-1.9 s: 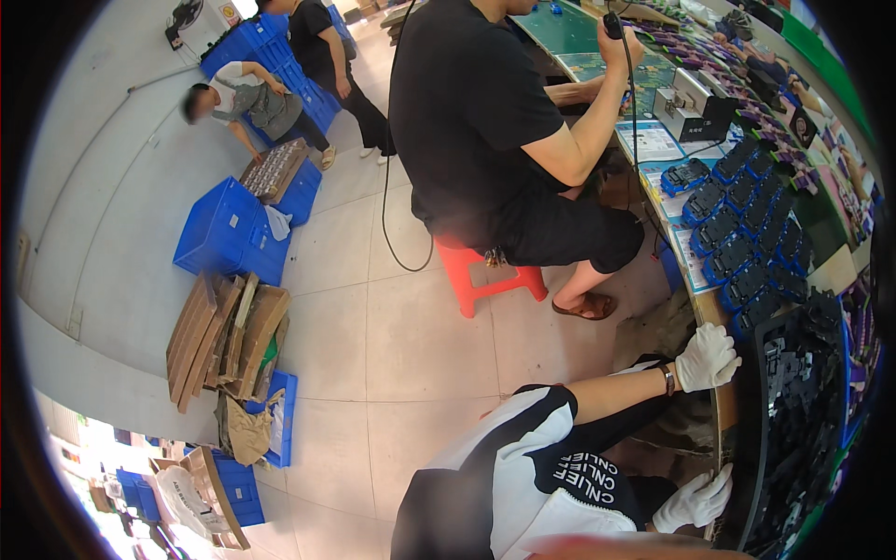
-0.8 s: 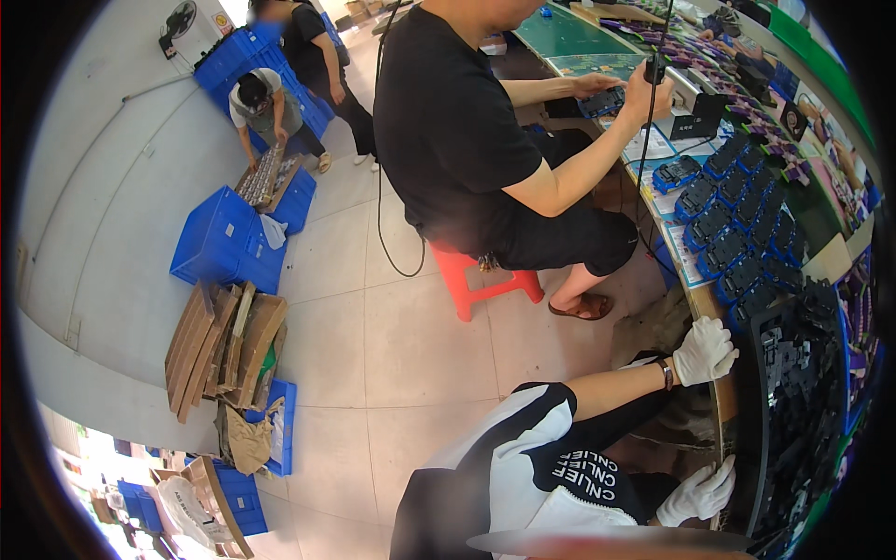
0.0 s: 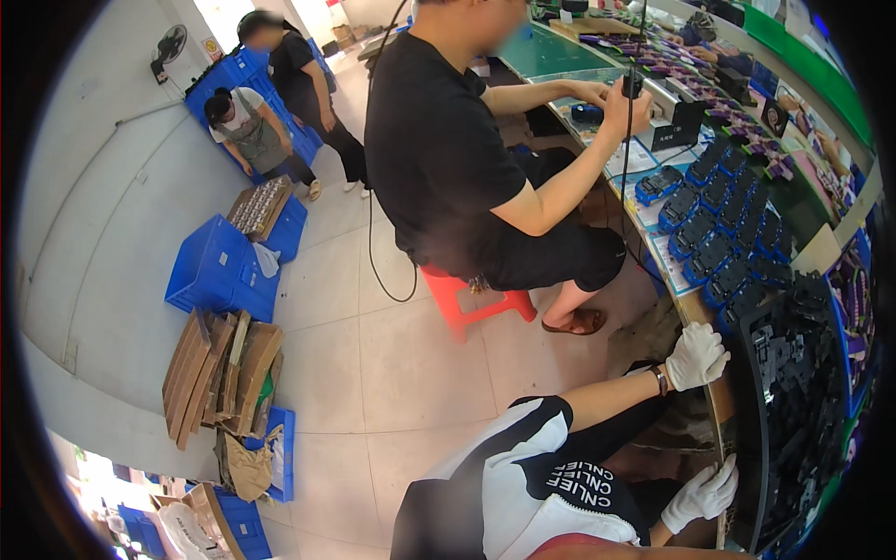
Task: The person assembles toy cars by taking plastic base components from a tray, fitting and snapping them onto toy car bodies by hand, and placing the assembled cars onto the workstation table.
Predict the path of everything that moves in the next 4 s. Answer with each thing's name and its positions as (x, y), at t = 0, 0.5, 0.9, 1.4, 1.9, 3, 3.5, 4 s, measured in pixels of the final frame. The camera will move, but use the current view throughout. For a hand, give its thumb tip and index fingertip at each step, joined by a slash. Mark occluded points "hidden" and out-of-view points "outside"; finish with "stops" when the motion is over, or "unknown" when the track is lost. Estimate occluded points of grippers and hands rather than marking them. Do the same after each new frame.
left hand: (724, 358)/(709, 361) (725, 356)/(710, 358) (724, 357)/(710, 359) (725, 357)/(710, 359) (722, 366)/(711, 366) (705, 330)/(695, 332) (715, 337)/(701, 335) (729, 468)/(739, 461)

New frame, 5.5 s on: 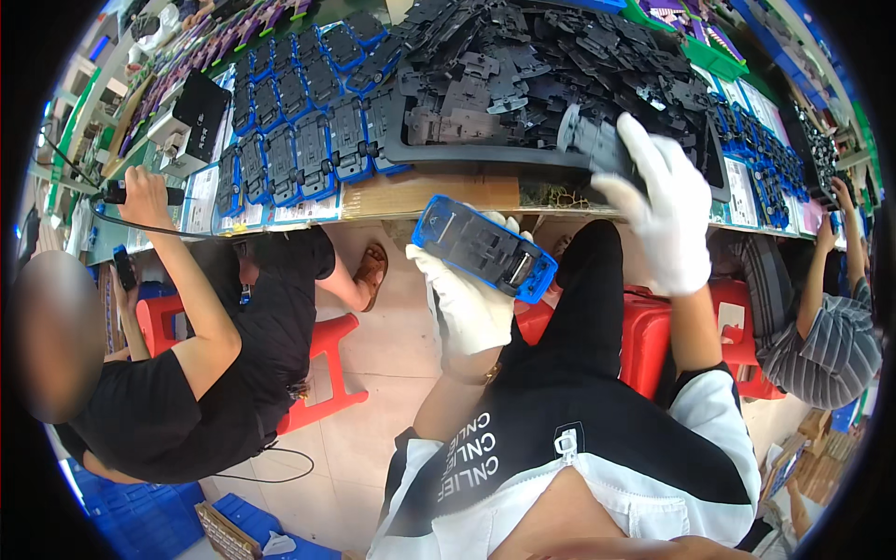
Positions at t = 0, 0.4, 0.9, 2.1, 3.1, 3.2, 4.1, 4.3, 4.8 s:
blue toy car body: (483, 249) (492, 249) (493, 248) (501, 250) (323, 235) (237, 206) (239, 180) stops
black plastic car base: (599, 144) (493, 246) (492, 243) (498, 249) (321, 236) (236, 205) (238, 178) stops
blue toy car body: (814, 210) (814, 210) (814, 210) (814, 210) (814, 210) (814, 210) (814, 210) (814, 210) (786, 200)
left hand: (400, 252)/(462, 210) (433, 267)/(456, 223) (493, 242)/(488, 222) (478, 239)/(482, 213) (302, 228)/(310, 208) (232, 210)/(222, 201) (225, 199)/(221, 189) (337, 213)/(340, 202) (576, 236)/(593, 216)
right hand: (597, 184)/(628, 124) (508, 283)/(520, 226) (526, 273)/(518, 236) (561, 250)/(540, 234) (548, 279)/(545, 238) (569, 267)/(566, 238) (713, 228)/(718, 217) (741, 219)/(751, 218) (753, 247)/(762, 243)

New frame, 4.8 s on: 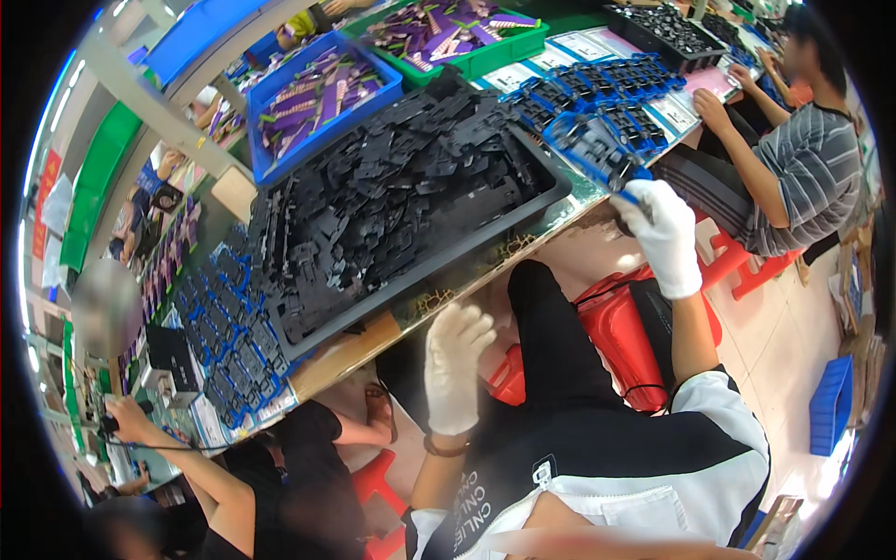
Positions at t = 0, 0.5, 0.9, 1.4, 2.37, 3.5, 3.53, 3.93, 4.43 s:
blue toy car body: (596, 153) (415, 349) (410, 375) (394, 386) (374, 390) (354, 388) (355, 387) (359, 386) (373, 385)
black plastic car base: hidden hidden hidden hidden (344, 305) (338, 398) (339, 396) (346, 395) (364, 392)
left hand: (430, 343)/(453, 305) (356, 377)/(387, 325) (354, 393)/(386, 344) (344, 406)/(377, 356) (335, 414)/(361, 357) (360, 395)/(378, 349) (362, 389)/(378, 348) (363, 380)/(374, 347) (358, 383)/(364, 352)
right hand: (622, 206)/(627, 195) (485, 261)/(482, 246) (454, 189)/(463, 182) (407, 244)/(379, 218) (414, 299)/(367, 250) (408, 387)/(375, 370) (408, 386)/(376, 369) (415, 381)/(389, 373) (420, 380)/(412, 340)

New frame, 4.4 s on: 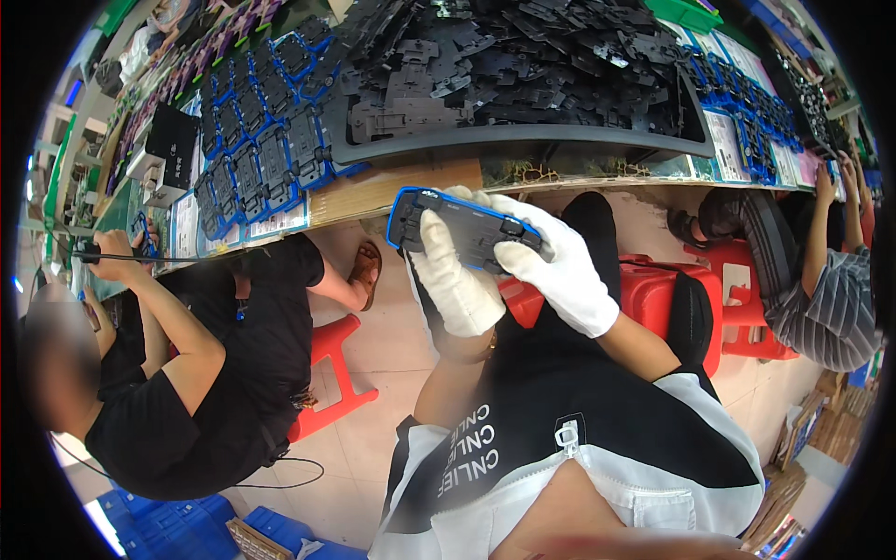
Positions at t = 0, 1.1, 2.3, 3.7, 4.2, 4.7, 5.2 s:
blue toy car body: (466, 231) (441, 248) (209, 146) (179, 163) stops
black plastic car base: (466, 234) (439, 251) (209, 145) (178, 162) stops
blue toy car body: hidden hidden hidden (531, 182) (436, 221) (444, 221) (454, 223)
left hand: (420, 225)/(436, 192) (422, 241)/(412, 217) (225, 139)/(224, 136) (444, 190)/(504, 142) (359, 232)/(416, 181) (367, 232)/(433, 187) (373, 230)/(440, 184)
right hand: (501, 252)/(496, 204) (488, 263)/(485, 225) (545, 259)/(542, 252) (589, 249)/(583, 212) (511, 11)/(554, 5) (585, 27)/(571, 7) (563, 8)/outside

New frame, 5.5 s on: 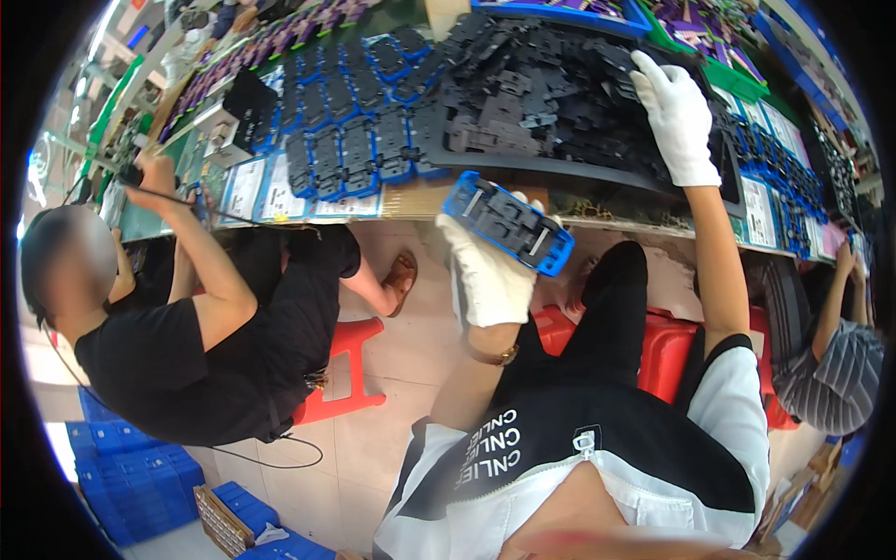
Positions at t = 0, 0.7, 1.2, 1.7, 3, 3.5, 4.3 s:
blue toy car body: (507, 224) (508, 218) (513, 222) (510, 229) (509, 239) (379, 244) (259, 190)
black plastic car base: (630, 77) (516, 219) (513, 222) (508, 230) (508, 239) (375, 246) (258, 189)
left hand: (430, 223)/(492, 191) (445, 232)/(492, 192) (513, 221)/(504, 201) (495, 222)/(499, 197) (479, 228)/(495, 211) (346, 240)/(354, 219) (253, 176)/(249, 176)
right hand: (636, 81)/(638, 57) (543, 259)/(543, 214) (552, 245)/(551, 204) (559, 246)/(547, 220) (587, 233)/(547, 235) (583, 267)/(570, 252) (590, 272)/(586, 266)

